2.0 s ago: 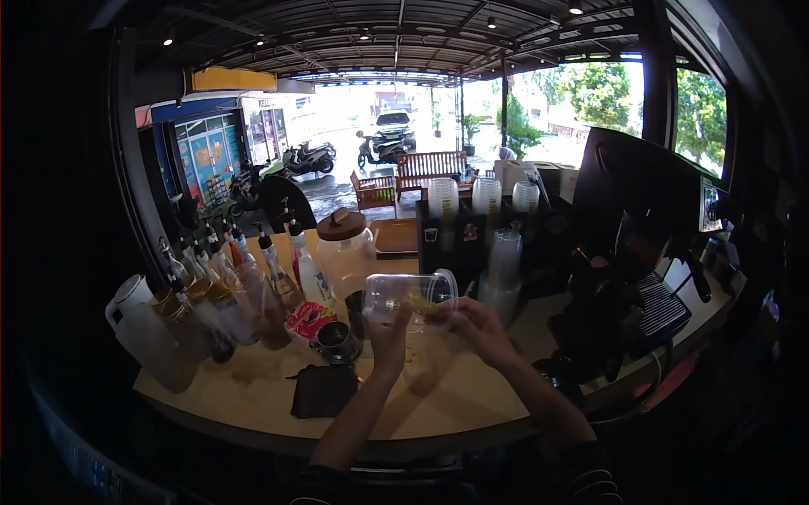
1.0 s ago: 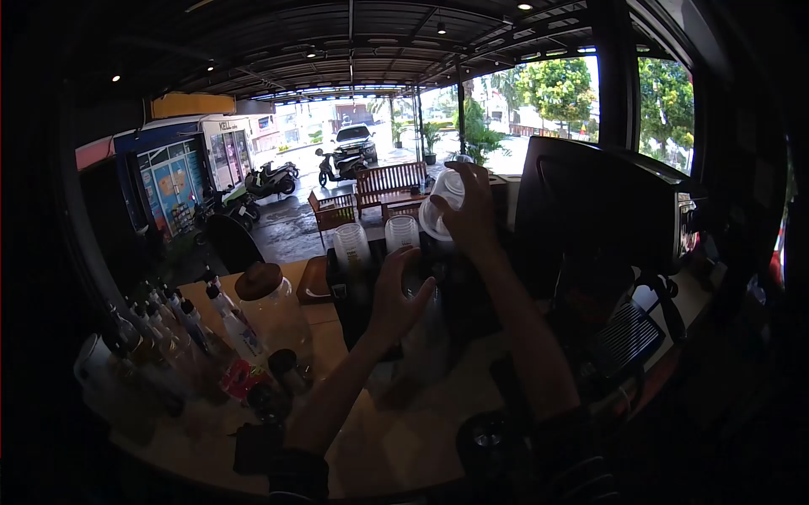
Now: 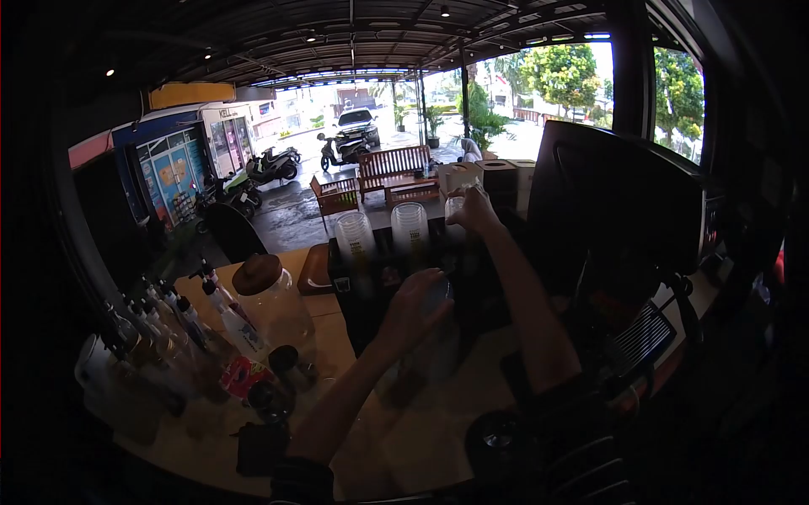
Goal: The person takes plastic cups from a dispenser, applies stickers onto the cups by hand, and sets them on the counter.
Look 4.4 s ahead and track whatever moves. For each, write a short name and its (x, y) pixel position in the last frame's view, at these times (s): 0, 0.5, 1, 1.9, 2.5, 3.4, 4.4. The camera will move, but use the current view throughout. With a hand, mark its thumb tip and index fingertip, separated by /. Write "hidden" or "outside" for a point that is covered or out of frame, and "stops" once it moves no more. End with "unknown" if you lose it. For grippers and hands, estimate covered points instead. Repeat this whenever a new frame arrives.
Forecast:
clear plastic cup: (432, 302) (432, 302) (433, 305) (355, 307) (280, 351) (340, 376) (356, 368)
left hand: (447, 304)/(440, 272) (432, 338)/(401, 286) (438, 359)/(410, 316) (392, 361)/(332, 307) (302, 384)/(276, 326) (336, 409)/(304, 387) (320, 383)/(322, 367)
right hand: (444, 225)/(448, 200) (420, 245)/(445, 215) (422, 350)/(447, 288) (380, 334)/(383, 274) (276, 384)/(257, 309) (332, 376)/(340, 341) (357, 361)/(368, 323)

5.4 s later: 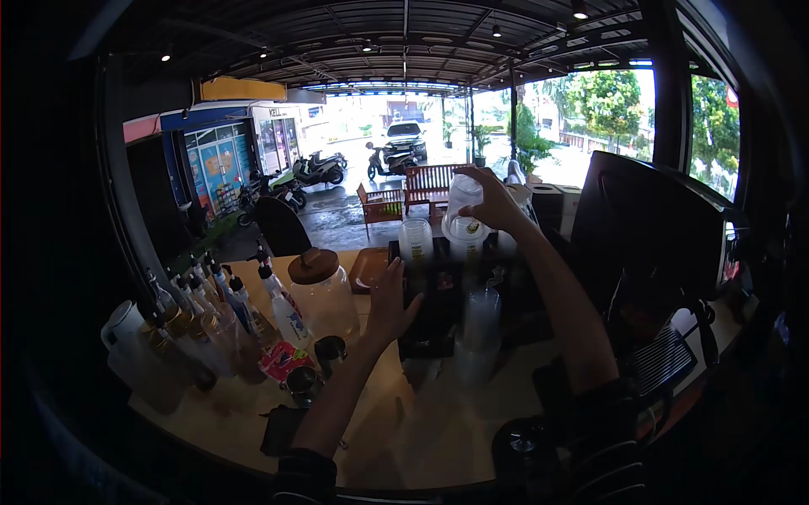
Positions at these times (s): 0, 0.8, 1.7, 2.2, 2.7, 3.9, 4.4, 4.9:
clear plastic cup: (465, 210) (464, 233) stops
clear plastic cup: (482, 314) (482, 314) (474, 333) (434, 318) (320, 360) (335, 382) (342, 358) (388, 227)
left hand: (420, 297)/(399, 262) (425, 306)/(402, 262) (480, 384)/(460, 342) (448, 403)/(426, 356) (316, 373)/(292, 340) (324, 392)/(321, 368) (355, 374)/(343, 343) (399, 248)/(372, 210)
right hand: (460, 215)/(457, 170) (459, 246)/(454, 211) (461, 378)/(487, 329) (426, 367)/(448, 312) (368, 382)/(337, 333) (367, 392)/(357, 379) (369, 406)/(362, 386) (425, 254)/(434, 219)

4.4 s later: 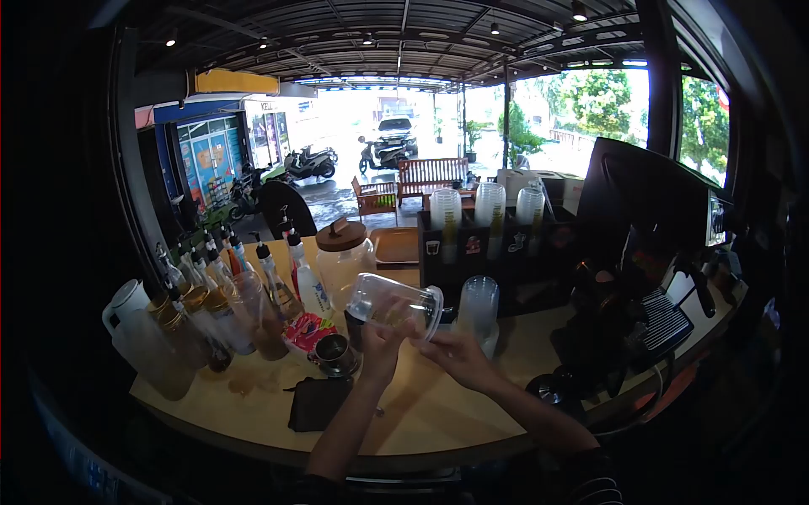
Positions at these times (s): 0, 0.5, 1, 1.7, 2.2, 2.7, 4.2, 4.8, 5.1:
clear plastic cup: (396, 307) (432, 189) (447, 195) (443, 204) stops
clear plastic cup: (479, 303) (479, 303) (479, 303) (479, 303) (479, 303) (465, 317) (378, 338) (383, 347) (375, 340)
left hand: (409, 321)/(392, 295) (445, 206)/(417, 174) (454, 211)/(440, 189) (456, 229)/(428, 194) (466, 342)/(439, 299) (472, 366)/(453, 324) (376, 367)/(356, 320) (382, 378)/(363, 329) (389, 365)/(369, 328)
right hand: (422, 354)/(414, 335) (476, 207)/(482, 178) (442, 181)/(443, 154) (444, 209)/(447, 187) (470, 294)/(502, 255) (446, 355)/(473, 314) (414, 334)/(400, 328) (426, 340)/(408, 338) (423, 352)/(406, 345)

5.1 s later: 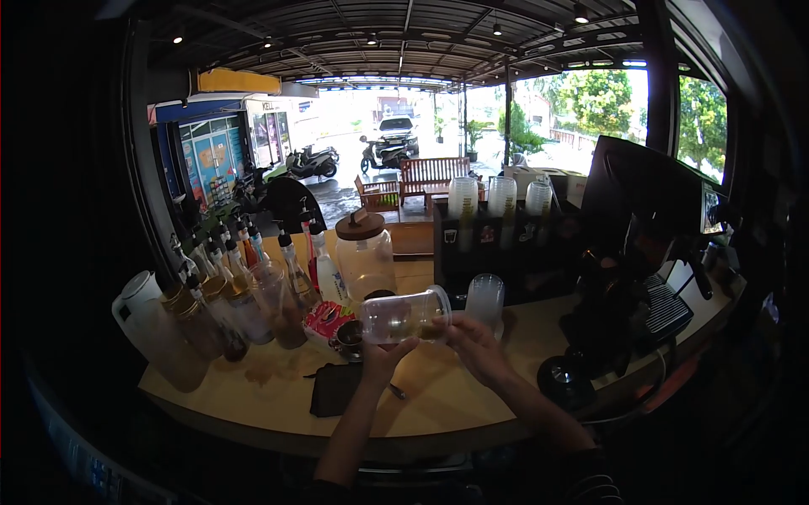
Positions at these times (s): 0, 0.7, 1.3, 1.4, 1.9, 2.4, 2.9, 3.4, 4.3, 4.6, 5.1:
clear plastic cup: (406, 317) (517, 233) (544, 185) (543, 187) (535, 190) stops
clear plastic cup: (484, 299) (484, 299) (484, 299) (484, 299) (484, 299) (484, 299) (484, 299) (478, 308) (423, 299) (410, 314) (411, 330)
left hand: (418, 341)/(398, 307) (519, 258)/(508, 212) (512, 240)/(493, 214) (512, 237)/(493, 212) (513, 239)/(493, 212) (509, 217)/(491, 202) (478, 312)/(455, 274) (485, 352)/(464, 314) (436, 317)/(393, 283) (415, 348)/(386, 298) (403, 361)/(391, 313)
right hand: (452, 326)/(435, 321) (512, 255)/(530, 211) (534, 178)/(539, 156) (531, 180)/(534, 158) (525, 192)/(530, 176) (526, 201)/(532, 175) (507, 224)/(517, 211) (464, 346)/(488, 302) (450, 327)/(451, 274) (445, 307)/(436, 299) (450, 307)/(434, 309)

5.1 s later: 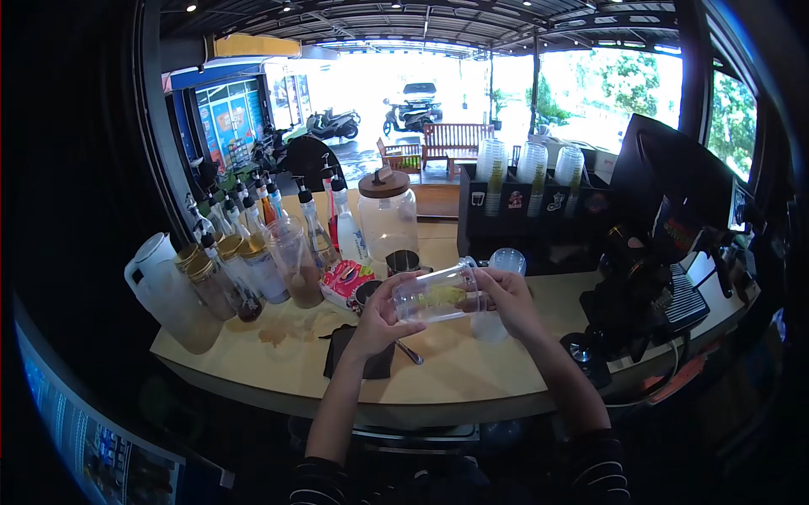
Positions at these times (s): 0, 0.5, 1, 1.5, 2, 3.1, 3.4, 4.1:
clear plastic cup: (436, 293) (446, 294) (434, 279) (440, 241) (516, 183) (493, 152) stops
left hand: (425, 325)/(415, 274) (435, 327)/(428, 273) (427, 296)/(415, 261) (461, 261)/(422, 223) (517, 208)/(499, 160) (495, 222)/(479, 175) (494, 221)/(479, 174) (491, 257)/(486, 234)
right hand: (478, 270)/(460, 272) (484, 270)/(467, 275) (479, 278)/(460, 273) (500, 269)/(499, 244) (512, 198)/(533, 154) (483, 148)/(487, 123) (482, 156)/(489, 133) (512, 217)/(521, 194)

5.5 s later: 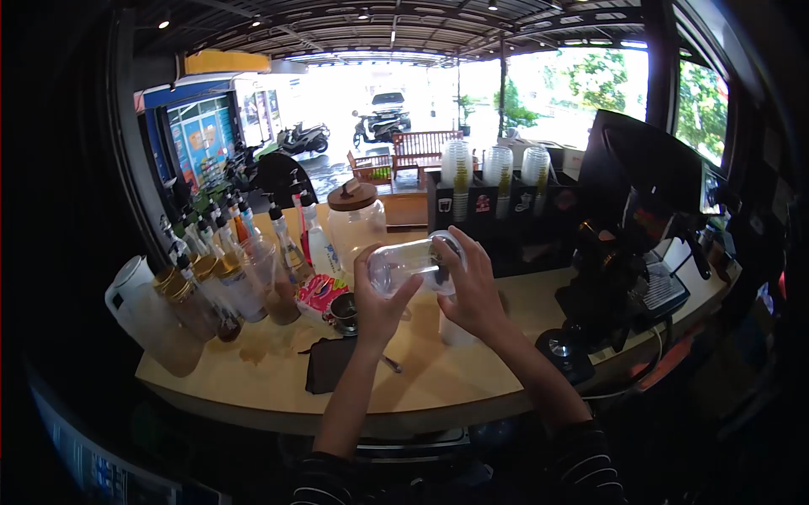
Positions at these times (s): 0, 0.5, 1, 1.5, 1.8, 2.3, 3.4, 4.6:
clear plastic cup: (413, 266) (398, 277) (402, 286) (402, 294) (404, 293) (400, 266) (505, 150) (510, 154)
left hand: (418, 278)/(381, 245) (390, 300)/(368, 262) (390, 308)/(377, 270) (394, 323)/(379, 274) (393, 314)/(381, 274) (404, 271)/(388, 254) (499, 218)/(492, 182) (471, 244)/(463, 210)
right hand: (447, 293)/(441, 240) (437, 265)/(421, 262) (439, 266)/(424, 268) (438, 266)/(424, 273) (439, 269)/(425, 277) (442, 273)/(426, 278) (493, 147)/(499, 118) (481, 197)/(510, 157)

